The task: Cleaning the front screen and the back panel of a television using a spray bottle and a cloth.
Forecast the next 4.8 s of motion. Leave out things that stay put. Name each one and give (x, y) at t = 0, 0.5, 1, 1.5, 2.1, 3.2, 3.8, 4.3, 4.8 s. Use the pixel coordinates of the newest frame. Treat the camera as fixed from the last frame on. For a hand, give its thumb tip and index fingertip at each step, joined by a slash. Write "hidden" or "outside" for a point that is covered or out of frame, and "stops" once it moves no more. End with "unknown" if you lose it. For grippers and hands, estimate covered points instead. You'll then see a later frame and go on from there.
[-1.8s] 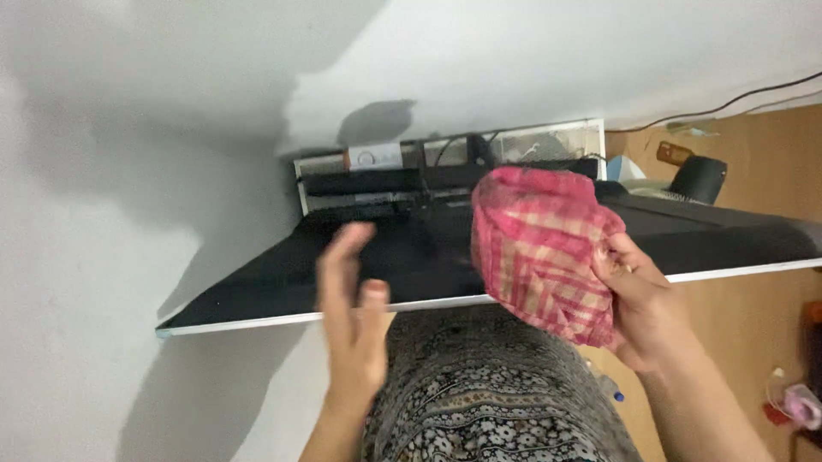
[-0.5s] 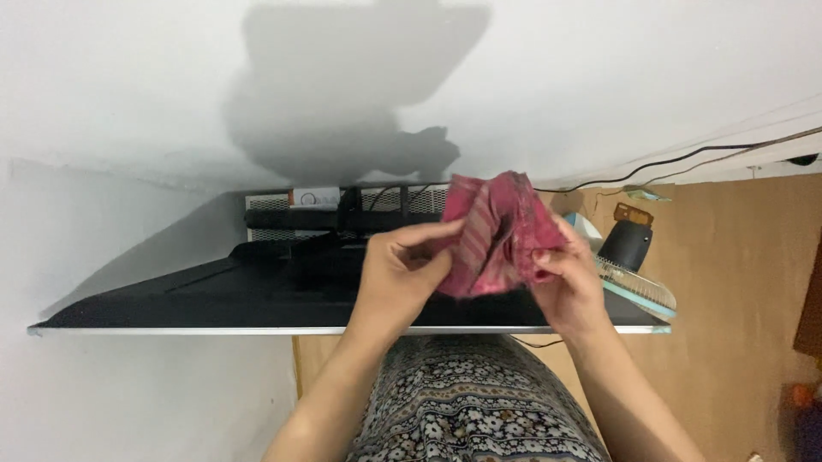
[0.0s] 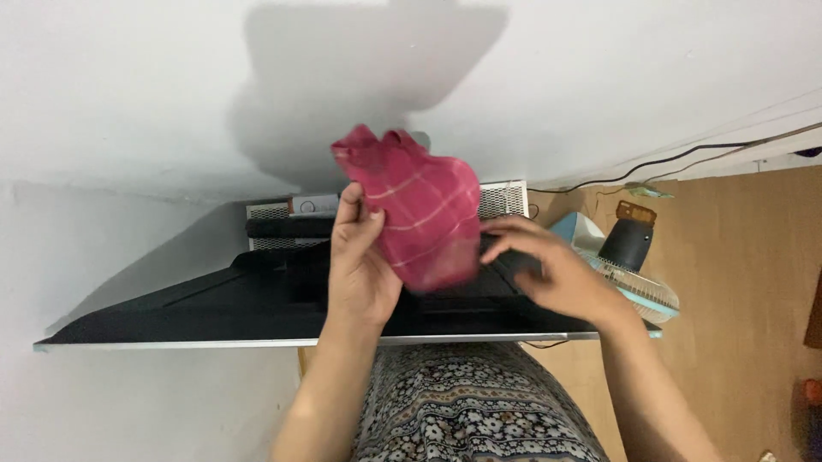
pink plaid cloth: (417, 209) (434, 212) (507, 244) (520, 258) (591, 226) (455, 256) (443, 254) stops
left hand: (379, 214)/(362, 187) (396, 198)/(376, 186) (469, 235)/(477, 179) (530, 222)/(531, 206) (411, 304)/(400, 266) (389, 306)/(373, 281) (392, 305)/(376, 281) (386, 300)/(371, 282) (385, 302)/(370, 283)
right hand: (520, 275)/(490, 261) (461, 220)/(488, 212) (494, 221)/(483, 208) (553, 207)/(553, 217) (506, 294)/(483, 244) (436, 258)/(438, 256) (424, 257)/(412, 229) (434, 257)/(431, 250) (437, 257)/(424, 236)

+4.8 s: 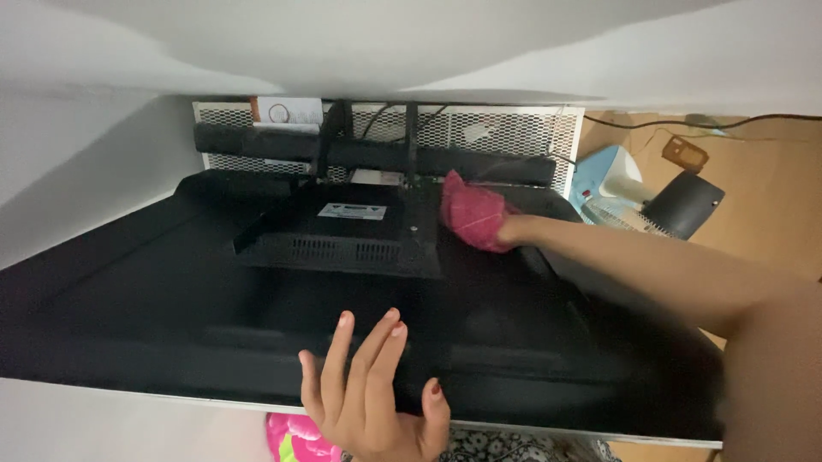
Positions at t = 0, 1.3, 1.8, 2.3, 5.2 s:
pink plaid cloth: (475, 213) (432, 187) (419, 202) (431, 229) (461, 192)
right hand: (463, 216)/(449, 188) (439, 198)/(436, 201) (442, 221)/(441, 223) (451, 235)/(455, 231) (455, 202)/(449, 198)

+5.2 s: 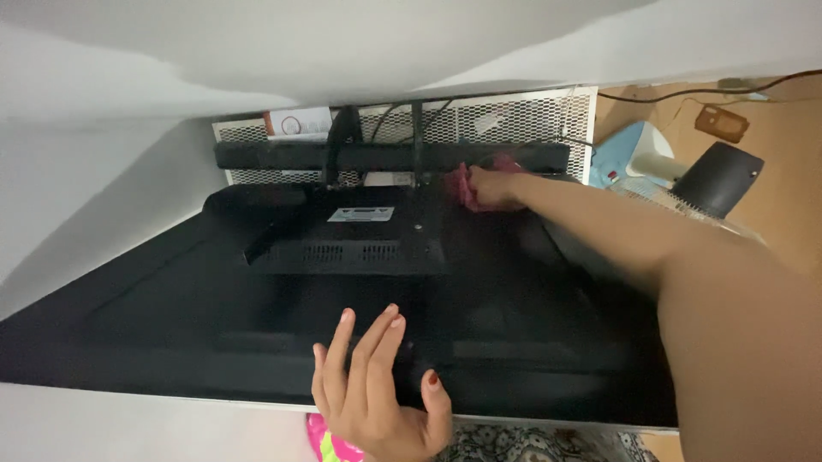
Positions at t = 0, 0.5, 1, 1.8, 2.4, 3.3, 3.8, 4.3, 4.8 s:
pink plaid cloth: (475, 186) (493, 194) (470, 190) (483, 185) (579, 195) (584, 235) (531, 213) (595, 323) (584, 244)
left hand: (429, 373)/(401, 322) (429, 371)/(402, 323) (430, 377)/(402, 330) (438, 376)/(409, 331) (425, 377)/(399, 335) (419, 373)/(392, 335) (422, 373)/(397, 332) (416, 376)/(388, 333) (411, 370)/(383, 331)
right hand: (469, 196)/(463, 193) (493, 193)/(493, 197) (461, 198)/(456, 196) (488, 197)/(487, 197) (569, 182)/(553, 195) (587, 236)/(568, 232) (529, 212)/(531, 219) (600, 318)/(607, 316) (587, 247)/(571, 246)

